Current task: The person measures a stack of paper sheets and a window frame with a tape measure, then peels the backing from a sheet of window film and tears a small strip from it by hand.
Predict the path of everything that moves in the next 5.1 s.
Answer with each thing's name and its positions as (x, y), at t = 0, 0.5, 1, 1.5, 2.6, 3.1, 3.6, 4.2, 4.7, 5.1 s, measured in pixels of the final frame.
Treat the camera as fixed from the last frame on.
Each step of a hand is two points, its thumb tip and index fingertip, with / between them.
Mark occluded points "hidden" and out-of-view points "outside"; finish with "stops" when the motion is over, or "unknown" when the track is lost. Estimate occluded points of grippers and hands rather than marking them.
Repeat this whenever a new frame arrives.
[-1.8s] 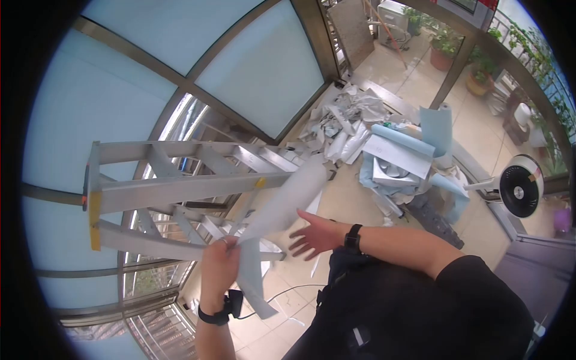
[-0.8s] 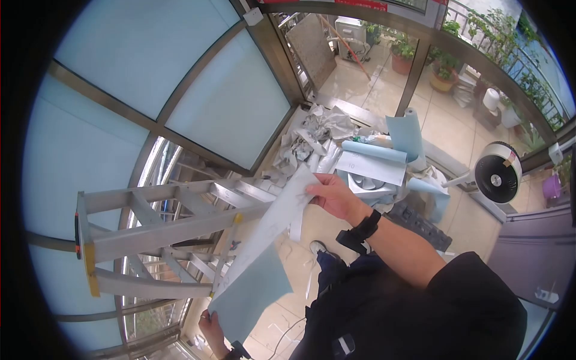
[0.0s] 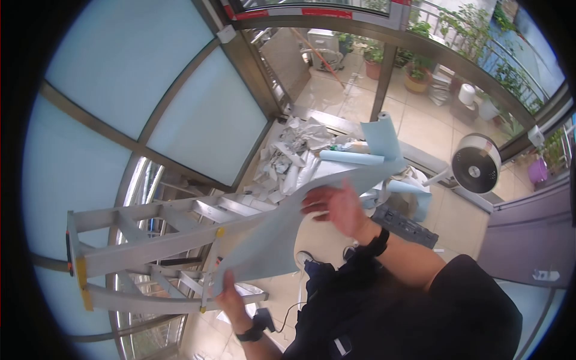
light blue window film sheet: (281, 225) (246, 227) (223, 209) (227, 195) (267, 215) (274, 213) (260, 186) (267, 223) (270, 219) (273, 215)
left hand: (228, 271)/(223, 263) (163, 258)/(159, 250) (126, 236)/(127, 232) (144, 251)/(146, 247) (170, 216)/(175, 215) (178, 205)/(175, 201) (287, 211)/(270, 194) (247, 220)/(253, 211) (254, 238)/(251, 229) (263, 252)/(264, 244)
right hand: (341, 180)/(309, 197) (323, 142)/(319, 133) (278, 65)/(272, 70) (290, 78)/(285, 82) (389, 156)/(384, 156) (385, 181)/(379, 182) (273, 206)/(275, 206) (268, 205)/(263, 194) (270, 234)/(269, 234) (271, 245)/(270, 251)

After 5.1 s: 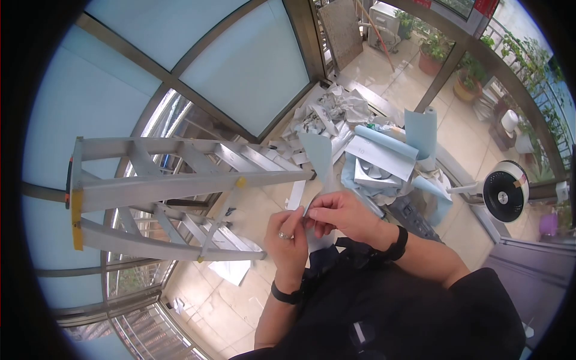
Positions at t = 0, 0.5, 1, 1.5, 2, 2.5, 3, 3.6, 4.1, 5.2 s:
light blue window film sheet: (321, 178) (329, 183) (334, 180) (331, 181) (326, 182) (327, 180) (330, 181) (330, 183) (325, 186) (313, 200)
left hand: (297, 218)/(304, 209) (307, 222)/(308, 213) (312, 219)/(313, 212) (315, 221)/(317, 212) (318, 219)/(321, 212) (318, 219)/(322, 212) (320, 218)/(323, 212) (317, 220)/(322, 216) stops
right hand: (312, 212)/(307, 218) (318, 214)/(313, 219) (319, 212)/(315, 217) (323, 214)/(321, 220) (327, 213)/(325, 216) (328, 213)/(327, 217) (331, 214)/(329, 217) (328, 216)/(326, 219) stops

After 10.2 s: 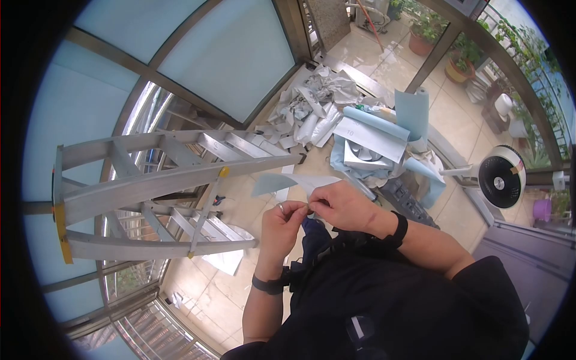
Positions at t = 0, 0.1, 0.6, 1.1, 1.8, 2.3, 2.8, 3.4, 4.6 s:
light blue window film sheet: (295, 182) (296, 181) (299, 181) (299, 182) (315, 204) (303, 165) (300, 176) (302, 180) (306, 180)
left hand: (306, 208)/(309, 207) (306, 208)/(309, 207) (305, 203)/(308, 203) (299, 194)/(304, 194) (296, 185)/(300, 184) (301, 187)/(302, 185) (301, 192)/(300, 191) (301, 196)/(300, 192) (303, 197)/(304, 195)
right hand: (314, 205)/(313, 205) (315, 204)/(313, 205) (315, 200)/(313, 204) (308, 190)/(309, 195) (305, 180)/(306, 186) (308, 184)/(308, 189) (308, 188)/(308, 194) (309, 192)/(309, 196) (312, 194)/(312, 198)

